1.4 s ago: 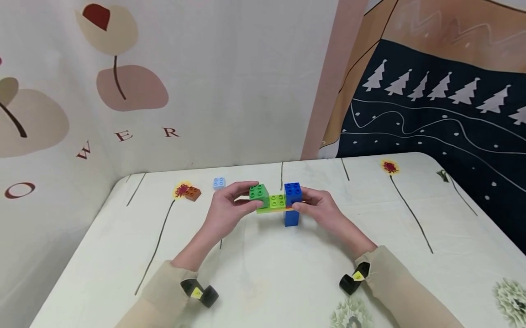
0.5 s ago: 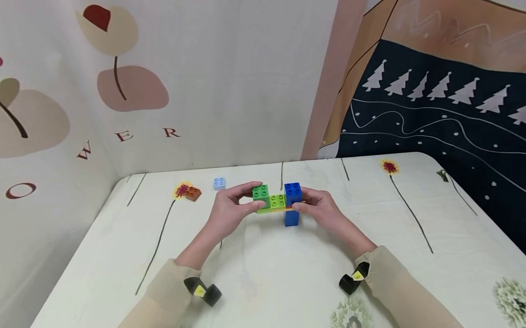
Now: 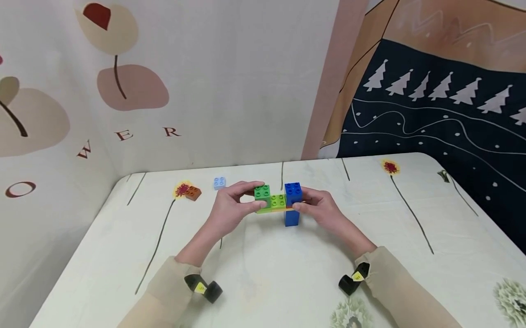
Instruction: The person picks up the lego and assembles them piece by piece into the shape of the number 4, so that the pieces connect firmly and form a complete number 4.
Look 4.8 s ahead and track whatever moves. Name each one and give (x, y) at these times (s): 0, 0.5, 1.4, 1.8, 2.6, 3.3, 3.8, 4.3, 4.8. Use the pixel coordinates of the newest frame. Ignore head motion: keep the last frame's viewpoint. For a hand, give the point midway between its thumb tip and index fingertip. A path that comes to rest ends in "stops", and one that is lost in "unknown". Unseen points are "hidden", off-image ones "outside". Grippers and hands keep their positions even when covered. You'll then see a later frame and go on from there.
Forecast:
left hand: (258, 194) (258, 193) (257, 190) (257, 190) (256, 190) (239, 194) (193, 177) (183, 183) (184, 189)

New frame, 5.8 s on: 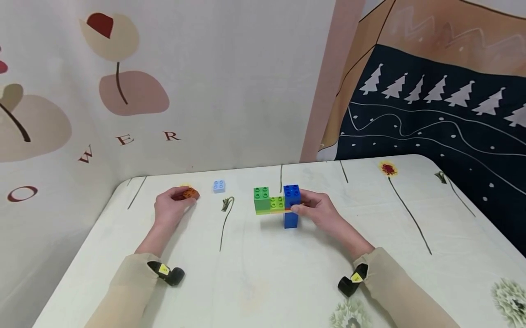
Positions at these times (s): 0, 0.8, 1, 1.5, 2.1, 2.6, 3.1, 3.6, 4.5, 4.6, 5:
brown lego brick: (191, 194) (200, 191) (205, 189) (221, 192) (238, 181) (253, 174) (268, 179) (279, 185) (292, 186) stops
left hand: (182, 194) (192, 191) (197, 189) (216, 192) (232, 182) (244, 176) (259, 180) (274, 186) (284, 188) stops

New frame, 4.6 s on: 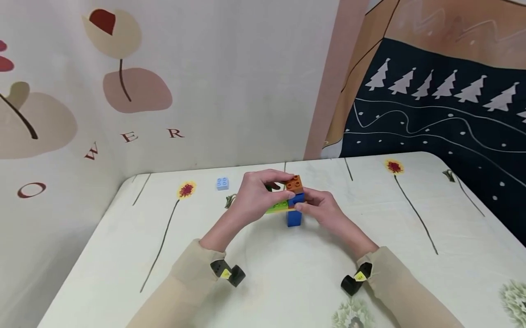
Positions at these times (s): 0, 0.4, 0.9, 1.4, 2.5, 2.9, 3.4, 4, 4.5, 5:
left hand: (287, 186) (288, 187) (290, 188) (288, 189) (228, 165) (216, 168) (216, 176) (215, 180) (220, 186) (225, 185)

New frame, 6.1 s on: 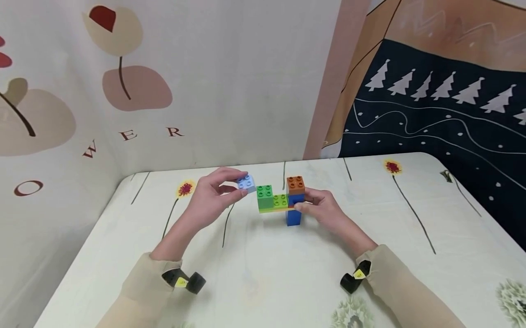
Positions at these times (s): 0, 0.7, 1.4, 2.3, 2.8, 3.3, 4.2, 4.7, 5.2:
light blue lego brick: (246, 183) (256, 187) (263, 186) stops
left hand: (240, 184) (250, 187) (256, 187) (256, 184) (255, 185) (256, 186) stops

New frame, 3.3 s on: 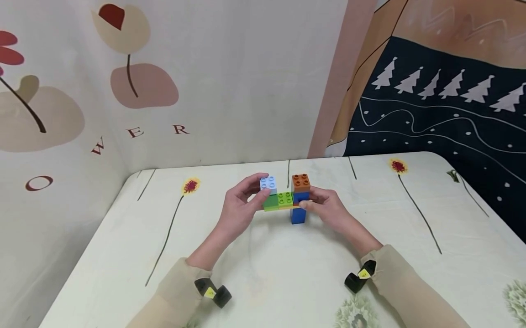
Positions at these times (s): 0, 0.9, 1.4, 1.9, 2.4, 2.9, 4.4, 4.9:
green lego brick: (270, 200) (272, 200) (272, 200) (272, 200) (273, 200) (272, 201) (266, 186) (267, 186)
brown lego brick: (301, 182) (301, 182) (302, 182) (301, 182) (301, 183) (301, 183) (289, 171) (289, 174)
light blue lego brick: (268, 184) (269, 184) (270, 185) (270, 185) (270, 185) (270, 186) (264, 174) (265, 176)

